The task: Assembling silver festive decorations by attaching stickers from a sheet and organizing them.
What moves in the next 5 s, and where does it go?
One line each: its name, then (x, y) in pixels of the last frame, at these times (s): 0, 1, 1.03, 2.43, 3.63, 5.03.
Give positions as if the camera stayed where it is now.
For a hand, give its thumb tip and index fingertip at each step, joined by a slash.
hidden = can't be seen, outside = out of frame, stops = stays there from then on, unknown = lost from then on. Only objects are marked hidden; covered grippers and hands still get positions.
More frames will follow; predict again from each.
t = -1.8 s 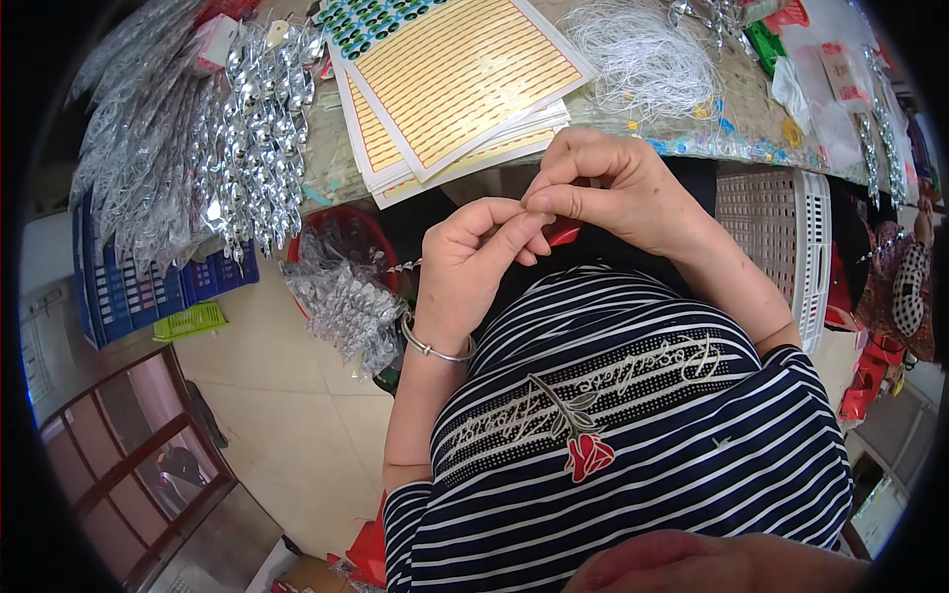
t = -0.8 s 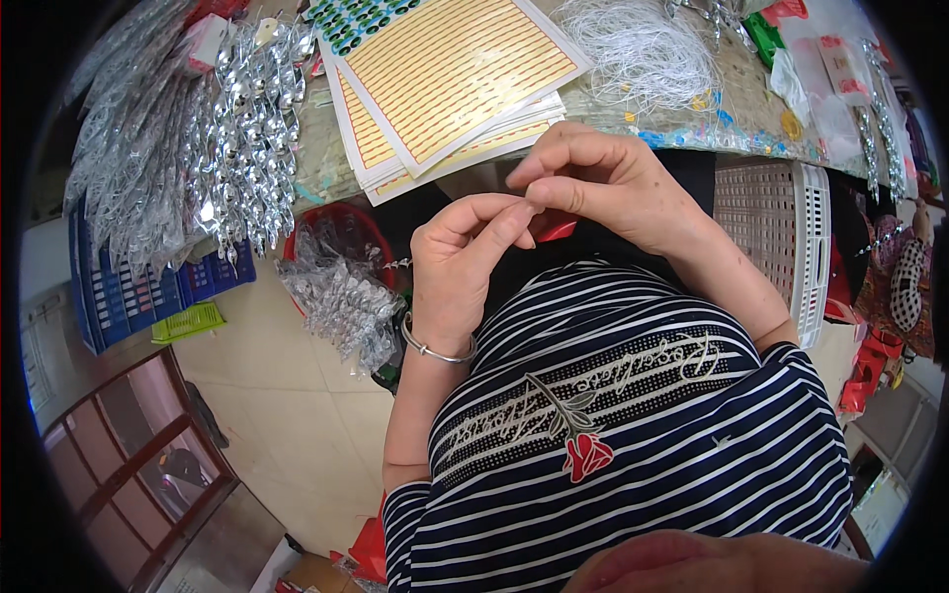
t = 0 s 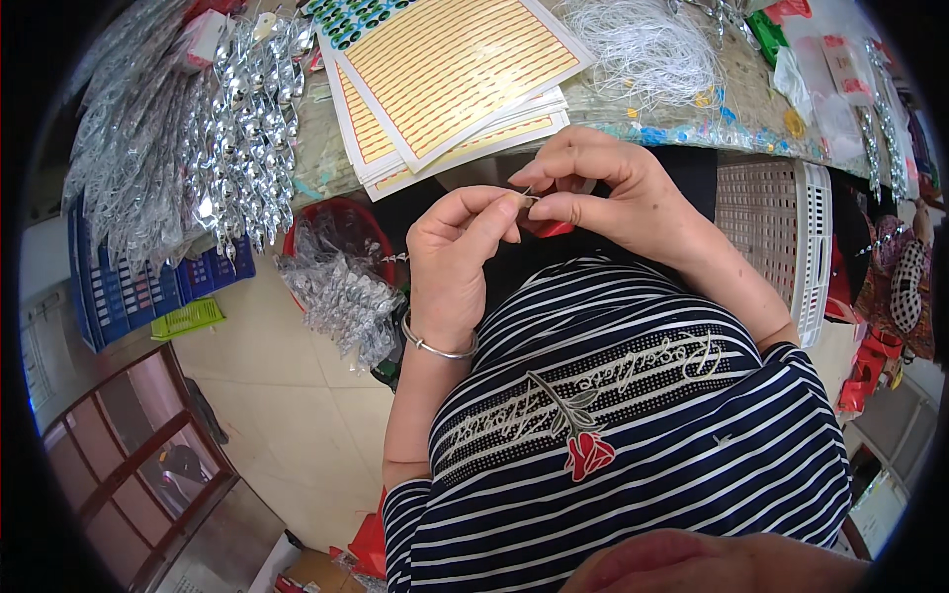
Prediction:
single silver spiral rod: (397, 258) (463, 233) (464, 233) (401, 253) (412, 242) (416, 255)
short white string: (528, 193) (545, 164) (540, 164) (514, 176) (518, 182) (549, 202)
left hand: (505, 206)/(513, 196) (514, 202)/(514, 190) (515, 202)/(515, 190) (508, 193)/(513, 190) (517, 200)/(513, 189) (535, 217)/(538, 209)
right hand: (543, 218)/(522, 186) (586, 147)/(576, 161) (580, 154)/(571, 169) (536, 154)/(530, 153) (542, 190)/(537, 178) (555, 156)/(553, 169)

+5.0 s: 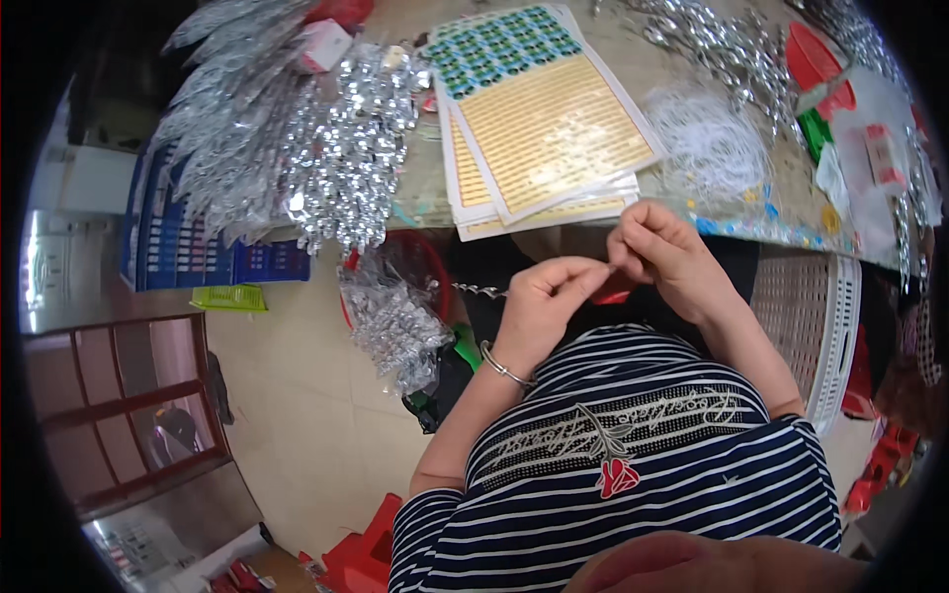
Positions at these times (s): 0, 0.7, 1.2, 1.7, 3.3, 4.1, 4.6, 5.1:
single silver spiral rod: (492, 292) (605, 289) (398, 154) (381, 130) hidden (421, 133) stops
clear plastic bag with red strip: hidden hidden (899, 219) (875, 184) hidden (573, 105) (550, 125) (536, 127)
left hand: (598, 279)/(602, 273) (558, 337)/(561, 312) (406, 226)/(398, 201) (393, 169)/(392, 146) (574, 85)/(534, 30) (522, 181)/(528, 180) (513, 182)/(518, 185) (517, 174)/(512, 167)
right hand: (624, 231)/(620, 241) (692, 167)/(684, 181) (702, 188)/(684, 186) (885, 215)/(880, 215) unknown

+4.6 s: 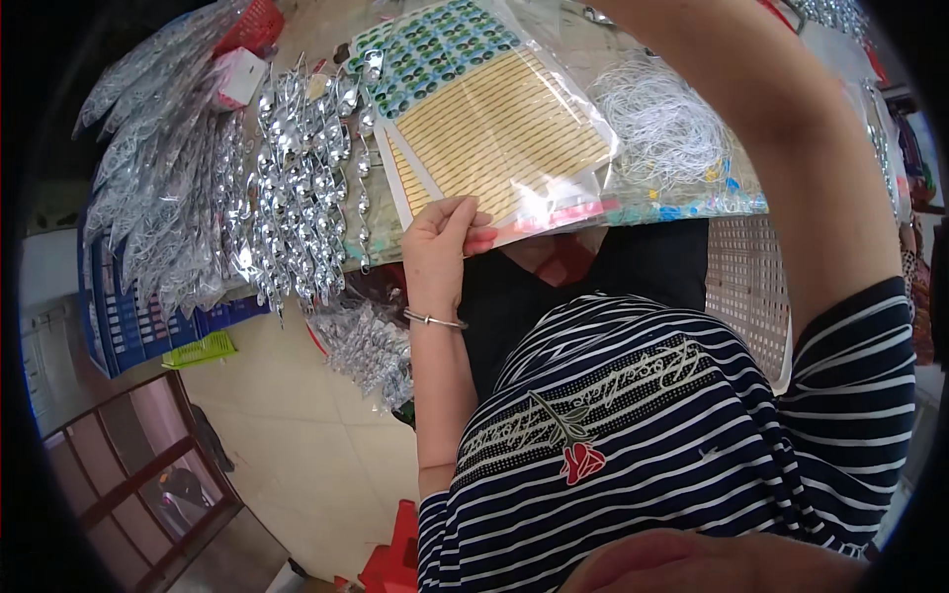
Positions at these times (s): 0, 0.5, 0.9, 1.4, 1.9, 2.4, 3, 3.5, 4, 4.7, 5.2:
bunch of silver spiral rods: (297, 185) (297, 185) (297, 185) (297, 185) (297, 185) (297, 185) (275, 221) (255, 227) (227, 212) (229, 196) (160, 196)
left hand: (470, 203)/(475, 202) (473, 193)/(464, 184) (476, 204)/(455, 188) (475, 204)/(439, 185) (470, 206)/(412, 178) (436, 258)/(432, 246) (414, 257)/(410, 245) (404, 253)/(401, 241) (385, 248)/(384, 235) (283, 160)/(264, 156) (221, 143)/(205, 133)
right hand: outside (524, 196)/(499, 141) (516, 170)/(497, 142) (509, 143)/(496, 131) (521, 171)/(505, 139) (312, 153)/(249, 168) (299, 132)/(278, 144) (278, 134)/(268, 142) (269, 81)/(258, 82) (297, 80)/(271, 84) (249, 89)/(233, 96)

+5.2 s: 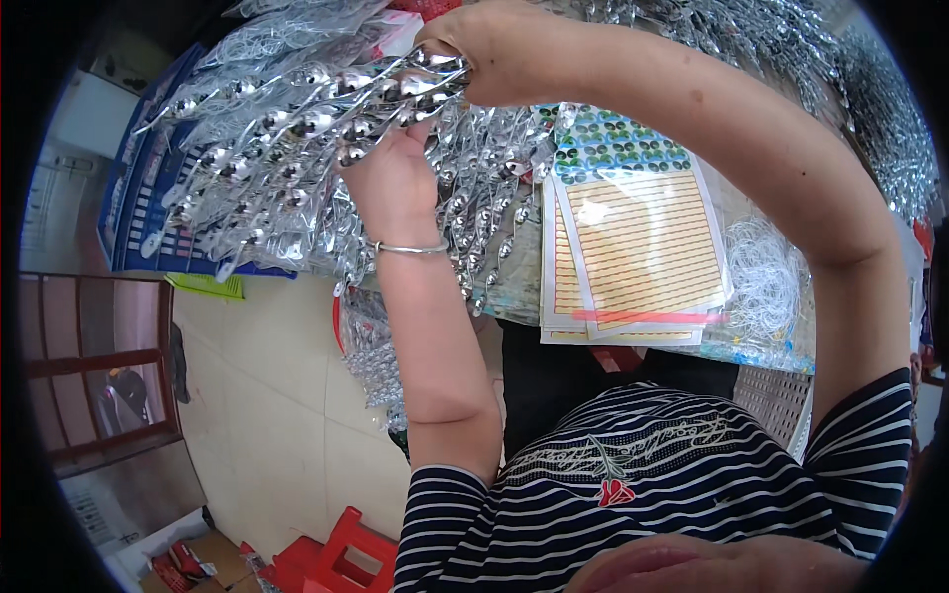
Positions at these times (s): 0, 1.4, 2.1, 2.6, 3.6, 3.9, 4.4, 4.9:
bunch of silver spiral rods: (319, 130) (692, 234) (717, 314) (703, 304) (702, 320) (706, 320) (694, 322) (685, 321)
left hand: (393, 109)/(374, 84) (696, 289)/(673, 243) (724, 315)/(725, 303) (703, 316)/(707, 298) (725, 333)/(725, 293) (739, 336)/(736, 304) (724, 330)/(722, 303) (714, 329)/(716, 305)
right hand: (483, 79)/(453, 71) (690, 365)/(674, 321) (722, 394)/(708, 354) (715, 386)/(697, 340) (716, 397)/(703, 367) (712, 398)/(695, 373) (708, 402)/(687, 381) (698, 399)/(676, 381)

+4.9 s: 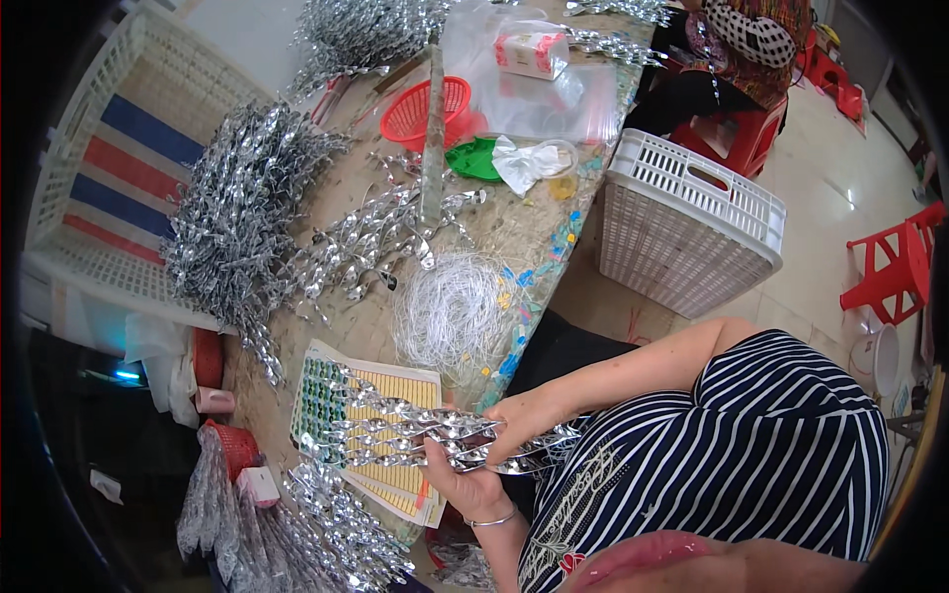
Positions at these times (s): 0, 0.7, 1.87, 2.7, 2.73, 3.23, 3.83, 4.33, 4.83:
bunch of silver spiral rods: (442, 434) (440, 432) (434, 449) (430, 457) (431, 457) (437, 451) stops
left hand: (424, 442)/(425, 415) (431, 440)/(422, 415) (434, 461)/(413, 449) (418, 473)/(425, 461) (418, 474)/(426, 463) (417, 475)/(427, 464) (419, 479)/(427, 463) (420, 482)/(425, 467) (432, 468)/(419, 459)
right hand: (491, 462)/(487, 460) (490, 462)/(488, 461) (496, 464)/(491, 453) (476, 465)/(481, 460) (476, 465)/(482, 459) (486, 454)/(480, 438) (482, 453)/(481, 445) (482, 458)/(479, 443) (486, 458)/(484, 448)

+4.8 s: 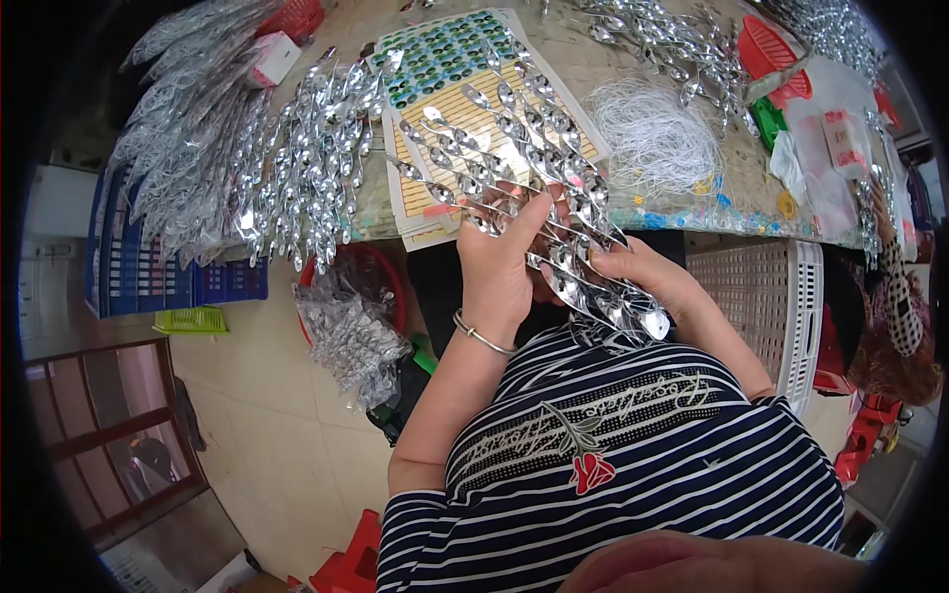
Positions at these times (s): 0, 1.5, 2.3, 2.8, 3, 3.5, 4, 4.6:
bunch of silver spiral rods: (552, 200) (534, 220) (524, 223) (519, 210) (503, 217) (440, 248) (410, 251) (414, 244)
left hand: (543, 201)/(532, 181) (525, 223)/(503, 204) (529, 220)/(518, 192) (551, 250)/(543, 169) (545, 258)/(534, 183) (482, 249)/(476, 227) (449, 258)/(436, 229) (452, 249)/(443, 224)
right hand: (592, 256)/(562, 245) (573, 274)/(560, 265) (588, 247)/(560, 262) (580, 236)/(545, 270) (565, 243)/(535, 278) (447, 144)/(456, 139) (343, 130)/(321, 133) (329, 93)/(326, 98)

